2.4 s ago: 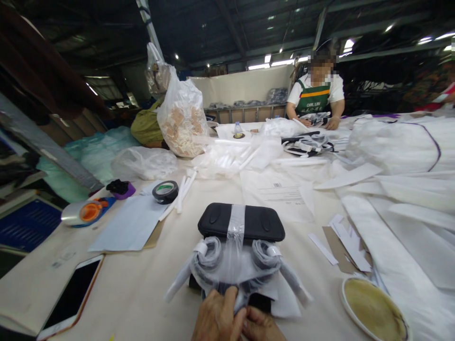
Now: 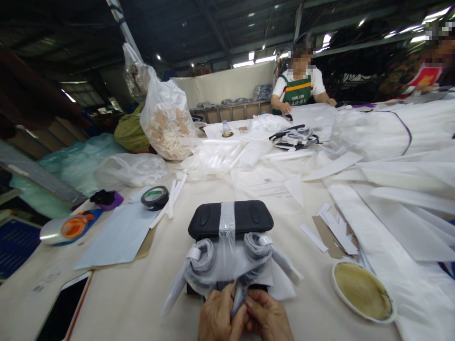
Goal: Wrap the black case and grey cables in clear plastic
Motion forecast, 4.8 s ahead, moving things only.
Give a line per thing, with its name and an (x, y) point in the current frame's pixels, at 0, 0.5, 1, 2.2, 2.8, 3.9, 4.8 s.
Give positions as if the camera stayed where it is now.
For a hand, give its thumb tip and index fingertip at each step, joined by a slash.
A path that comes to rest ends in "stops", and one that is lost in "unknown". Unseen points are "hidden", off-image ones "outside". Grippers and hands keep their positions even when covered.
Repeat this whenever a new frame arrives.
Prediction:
white and brown paper strip: (235, 289) (236, 291) (237, 292) (245, 301) (241, 295) (243, 296) (245, 298)
left hand: (240, 306)/(237, 287) (240, 307)/(241, 291) (239, 307)/(240, 289) (238, 308)/(240, 292) (237, 302)/(238, 303) (239, 308)/(241, 293) (245, 312)/(244, 301)
right hand: (245, 298)/(240, 300) (246, 300)/(242, 308) (245, 289)/(243, 307) (242, 296)/(245, 310) (244, 295)/(248, 306) (246, 298)/(251, 308) (260, 308)/(260, 308)

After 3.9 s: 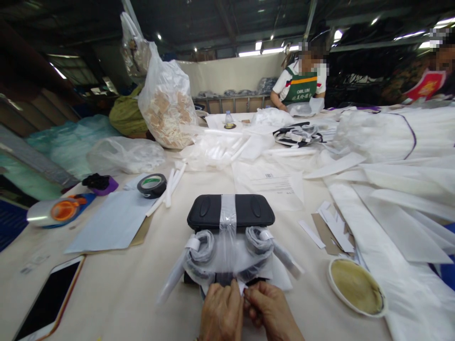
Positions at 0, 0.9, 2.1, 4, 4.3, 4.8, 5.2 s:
right hand: (245, 288)/(248, 299) (259, 299)/(259, 298) outside unknown

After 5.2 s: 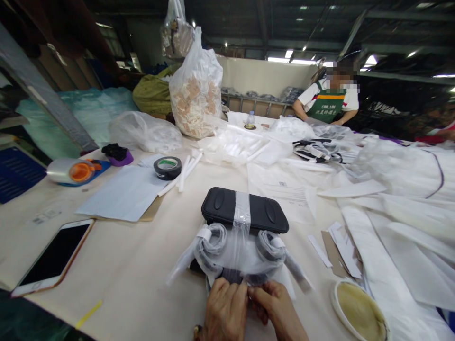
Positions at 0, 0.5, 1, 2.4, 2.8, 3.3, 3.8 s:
black case with plastic-wrapped grey cables: (241, 239) (240, 239) (240, 240) (250, 238) (251, 234) stops
white and brown paper strip: (247, 285) (248, 286) (248, 286) hidden (287, 267) stops
left hand: (241, 297)/(249, 288) (241, 294)/(249, 290) (244, 294)/(251, 291) (231, 292)/(247, 273) (248, 273)/(253, 266) (252, 260)/(254, 264) (251, 261)/(253, 266)
right hand: (250, 289)/(252, 299) (254, 292)/(251, 294) (251, 290)/(248, 292) (277, 272)/(290, 282) (279, 303)/(269, 286) (269, 292)/(264, 300) (269, 297)/(261, 297)

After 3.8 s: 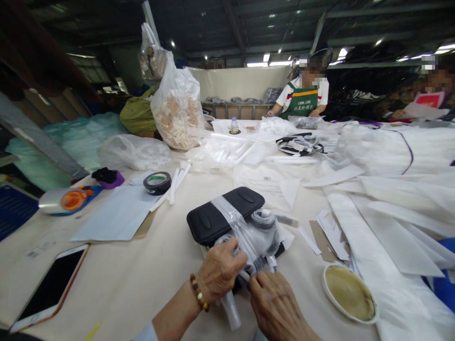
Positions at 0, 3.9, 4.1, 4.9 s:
black case with plastic-wrapped grey cables: (237, 232) (239, 241) stops
white and brown paper strip: (272, 261) (286, 263) stops
left hand: (237, 259)/(240, 264) (265, 298)/(267, 299) (265, 299)/(266, 299) (265, 294)/(264, 293)
right hand: (258, 291)/(251, 293) (279, 304)/(272, 295) (275, 303)/(271, 296) unknown

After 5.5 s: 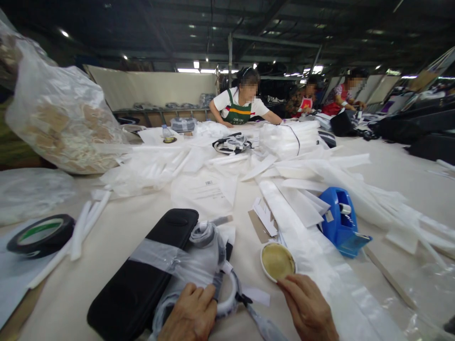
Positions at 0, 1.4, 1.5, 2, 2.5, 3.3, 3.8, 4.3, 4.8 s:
white and brown paper strip: (280, 281) (256, 283) hidden hidden hidden hidden (219, 312) (217, 311) (222, 304)
left hand: (213, 313)/(212, 315) (210, 314)/(211, 318) (209, 317)/(212, 321) (209, 318)/(211, 322) (210, 318)/(211, 321) (197, 320)/(215, 306) (209, 313)/(213, 326) (208, 316)/(209, 335) (213, 313)/(215, 312)
right hand: (280, 286)/(275, 281) (259, 299)/(257, 305) unknown

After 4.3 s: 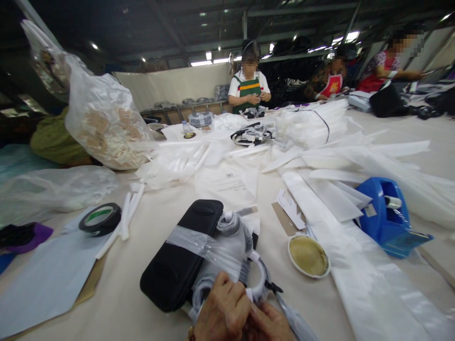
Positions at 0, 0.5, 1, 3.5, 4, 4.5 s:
left hand: (242, 298)/(244, 314) (247, 296)/(248, 296) (250, 293)/(248, 294) unknown
right hand: (249, 305)/(244, 306) (253, 295)/(251, 310) (255, 297)/(255, 310) (433, 225)/(425, 233) (386, 268)/(386, 270) (259, 297)/(259, 310)

